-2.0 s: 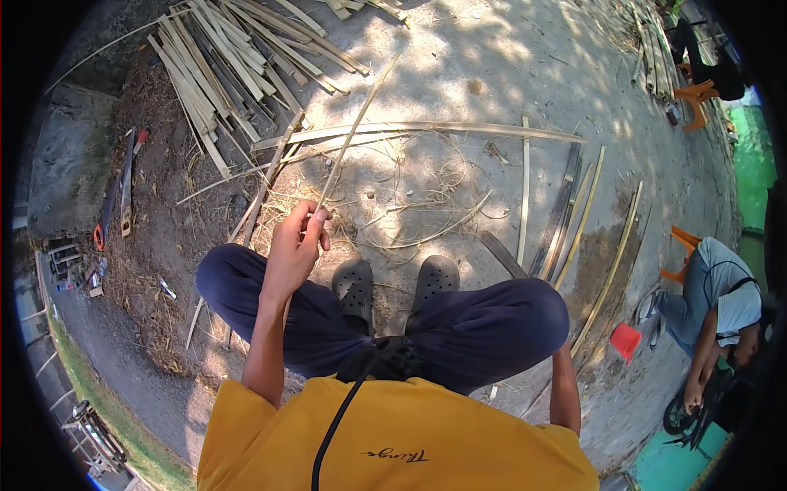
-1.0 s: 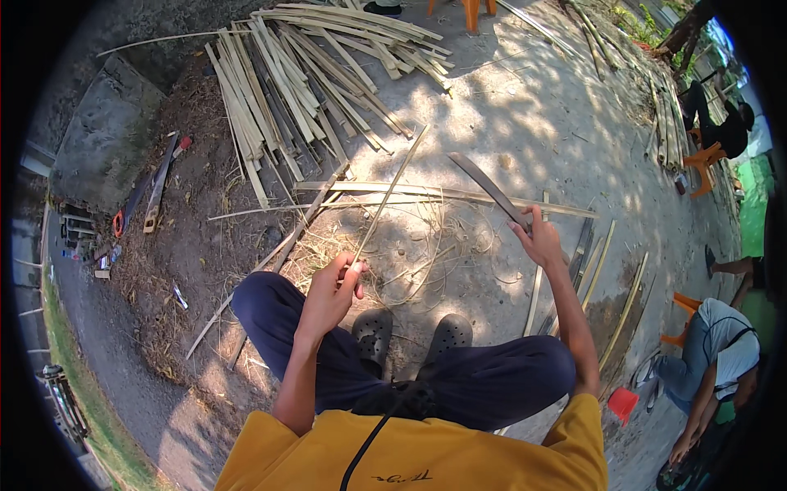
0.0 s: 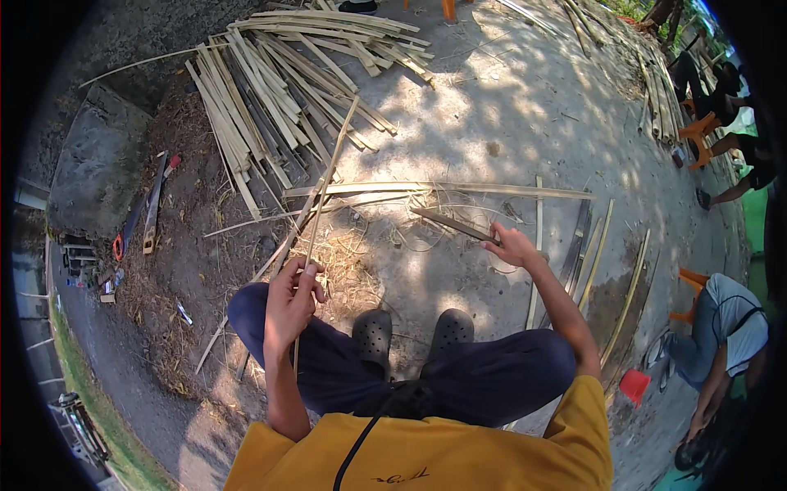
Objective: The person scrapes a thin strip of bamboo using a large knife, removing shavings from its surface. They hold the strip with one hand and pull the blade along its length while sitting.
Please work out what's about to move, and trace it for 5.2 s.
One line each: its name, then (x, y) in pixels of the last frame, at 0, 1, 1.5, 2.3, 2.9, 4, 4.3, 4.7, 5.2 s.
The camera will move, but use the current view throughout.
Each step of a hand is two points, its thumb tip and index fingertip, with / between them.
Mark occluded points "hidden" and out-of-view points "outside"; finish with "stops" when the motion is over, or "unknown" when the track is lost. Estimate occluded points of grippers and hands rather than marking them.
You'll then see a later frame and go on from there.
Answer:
thin bamboo strip: (315, 227) (352, 248) (407, 277) (415, 292) (416, 291) (418, 296) (411, 300) (416, 299) (421, 308)
large knife: (457, 226) (405, 258) (491, 261) (427, 284) (423, 284) (417, 279) (415, 278) (416, 283) (437, 267)
left hand: (312, 265)/(322, 270) (348, 268)/(354, 276) (403, 280)/(410, 292) (416, 285)/(420, 292) (417, 286)/(420, 293) (420, 293)/(422, 302) (417, 294)/(419, 304) (419, 294)/(421, 304) (421, 308)/(422, 313)
right hand: (483, 246)/(497, 235) (430, 274)/(441, 263) (495, 298)/(492, 296) (449, 313)/(456, 298) (446, 311)/(451, 303) (447, 306)/(448, 305) (445, 302)/(446, 308) (445, 305)/(450, 307) (458, 303)/(470, 284)

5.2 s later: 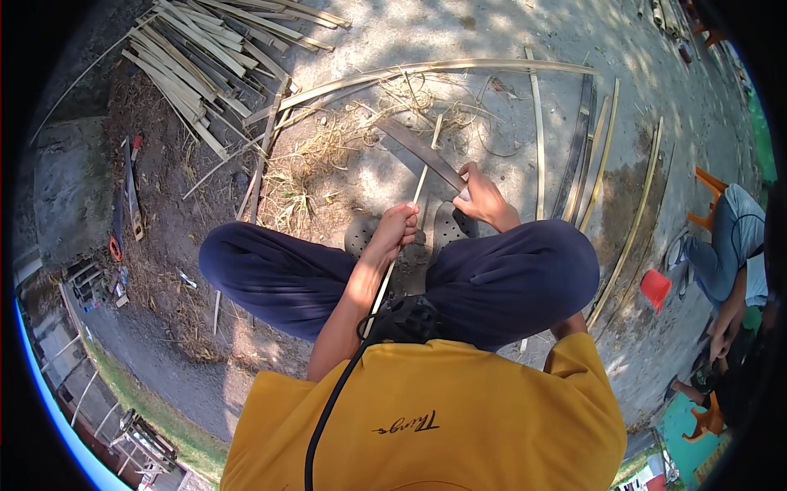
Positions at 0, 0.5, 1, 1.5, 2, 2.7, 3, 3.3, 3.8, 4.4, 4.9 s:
thin bamboo strip: (413, 204) (414, 203) (413, 213) (414, 209) (414, 207) (416, 203) (413, 201) (412, 201) (413, 204) (404, 205) (404, 222)
large knife: (425, 155) (410, 159) (380, 190) (396, 163) (385, 181) (391, 177) (391, 169) (389, 170) (394, 164) (383, 188) (398, 152)
left hand: (413, 203)/(415, 209) (414, 200)/(416, 205) (416, 204)/(416, 209) (416, 208)/(417, 214) (409, 204)/(412, 216) (409, 206)/(413, 216) (410, 201)/(411, 213) (407, 202)/(411, 213) (408, 203)/(410, 213) (406, 204)/(411, 217) (403, 223)/(406, 234)
right hand: (456, 192)/(466, 169) (450, 201)/(456, 190) (435, 216)/(436, 203) (435, 202)/(438, 194) (432, 209)/(435, 201) (437, 209)/(441, 203) (436, 201)/(443, 195) (437, 199)/(442, 193) (437, 201)/(440, 190) (436, 211)/(441, 201) (438, 196)/(443, 187)

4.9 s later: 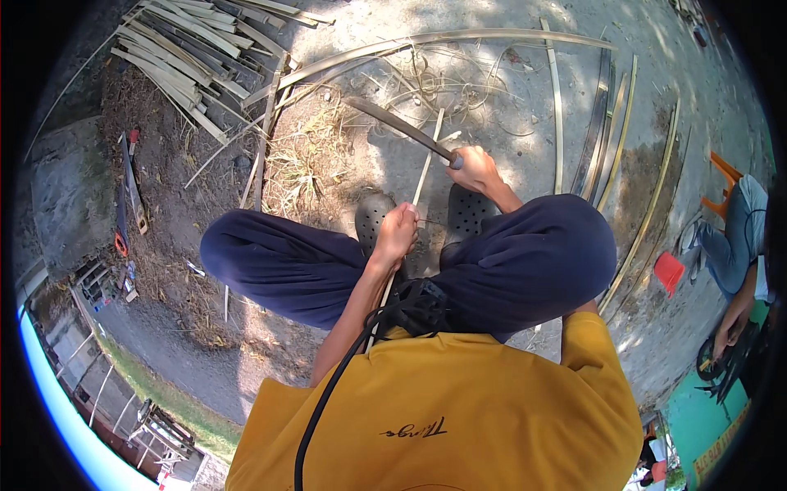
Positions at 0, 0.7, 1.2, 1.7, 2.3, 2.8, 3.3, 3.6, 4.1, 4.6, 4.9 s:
thin bamboo strip: (414, 201) (405, 214) (396, 217) (399, 218) (400, 214) (401, 218) (407, 215) (403, 217) (400, 216) (396, 219) (393, 217)
large knife: (405, 128) (397, 142) (384, 155) (379, 155) (387, 137) (384, 173) (392, 146) (383, 163) (390, 140) (383, 145) (386, 138)
left hand: (413, 203)/(416, 215) (403, 211)/(405, 224) (399, 216)/(399, 227) (398, 216)/(400, 228) (399, 216)/(400, 225) (399, 217)/(402, 230) (402, 217)/(405, 229) (402, 220)/(404, 230) (399, 218)/(400, 228) stops
right hand: (449, 172)/(453, 163) (446, 176)/(450, 170) (441, 181)/(443, 173) (437, 182)/(440, 175) (437, 170)/(439, 162) (441, 190)/(442, 184) (444, 179)/(442, 170) (439, 178)/(440, 167) (442, 170)/(444, 160) (438, 174)/(439, 165) (439, 166)/(442, 161)

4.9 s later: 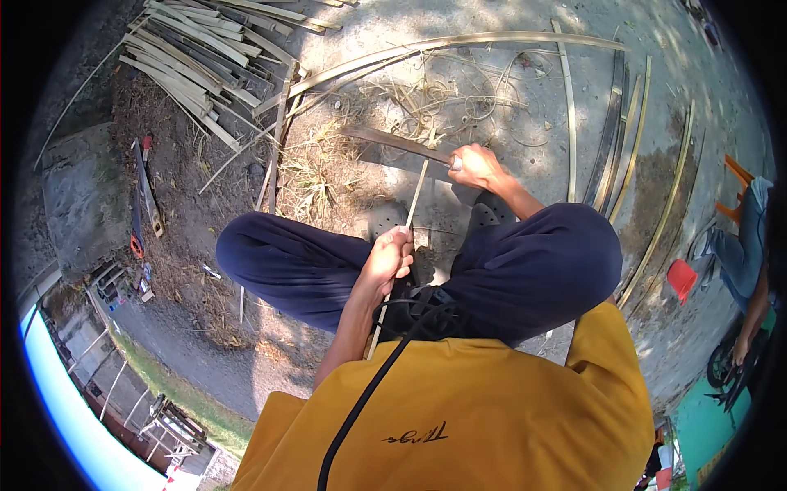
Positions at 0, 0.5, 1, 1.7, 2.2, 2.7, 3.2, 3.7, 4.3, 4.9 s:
large knife: (401, 144) (392, 175) (411, 133) (394, 168) (392, 170) (396, 166) (402, 151) (399, 149) (409, 129) (395, 147)
right hand: (455, 173)/(458, 167) (454, 189)/(454, 178) (455, 169)/(460, 162) (452, 193)/(453, 185) (452, 192)/(454, 185) (451, 197)/(452, 185) (454, 181)/(458, 172) (452, 178)/(455, 170) (452, 168)/(458, 160) (445, 171)/(449, 160)

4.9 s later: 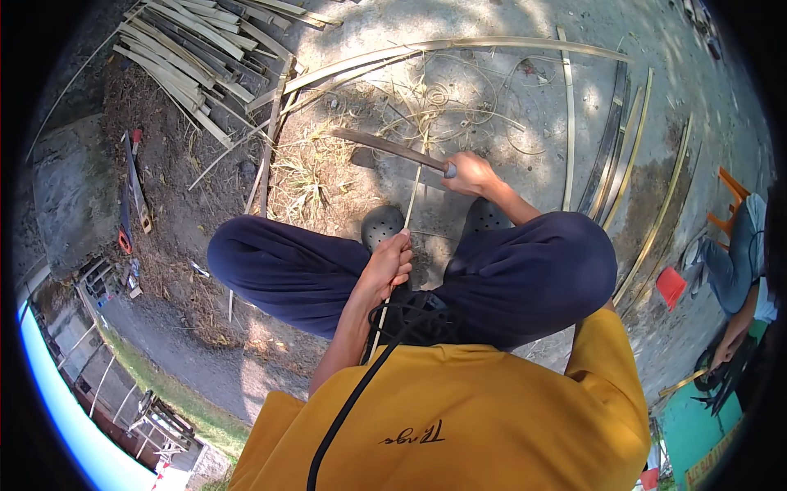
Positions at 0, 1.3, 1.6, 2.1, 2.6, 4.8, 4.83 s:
thin bamboo strip: (406, 227) (399, 227) (400, 238) (396, 229) (412, 212) (418, 204) (420, 208)
large knife: (393, 149) (385, 159) (390, 134) (434, 88) (451, 121) (391, 168) (399, 161)
left hand: (406, 227)/(404, 246) (402, 229)/(400, 250) (403, 243)/(402, 265) (398, 235)/(397, 250) (416, 206)/(424, 209) (419, 204)/(417, 215) (421, 206)/(418, 217)
right hand: (443, 176)/(447, 164) (446, 183)/(451, 174) (449, 166)/(452, 155) (477, 134)/(486, 126) (487, 180)/(491, 174) (455, 192)/(457, 181) (456, 188)/(458, 178)

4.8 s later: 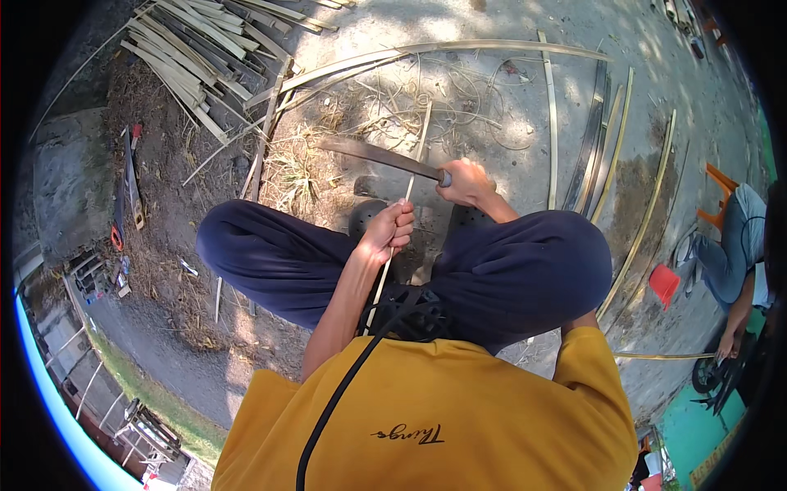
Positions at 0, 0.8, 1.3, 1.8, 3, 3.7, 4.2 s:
thin bamboo strip: (406, 200) (410, 217) (409, 213) (407, 213) (406, 214) (409, 211) (407, 217)
large knife: (386, 157) (383, 186) (383, 170) (380, 183) (381, 180) (400, 128) (391, 151)
left hand: (406, 198)/(404, 208) (411, 215)/(409, 224) (408, 209)/(408, 219) (408, 209)/(407, 217) (407, 213)/(408, 225) (410, 209)/(407, 217) (407, 215)/(405, 223)
right hand: (441, 183)/(444, 174) (443, 208)/(444, 196) (439, 200)/(439, 187) (441, 199)/(441, 188) (441, 202)/(438, 190) (444, 170)/(447, 162) (444, 185)/(444, 174)

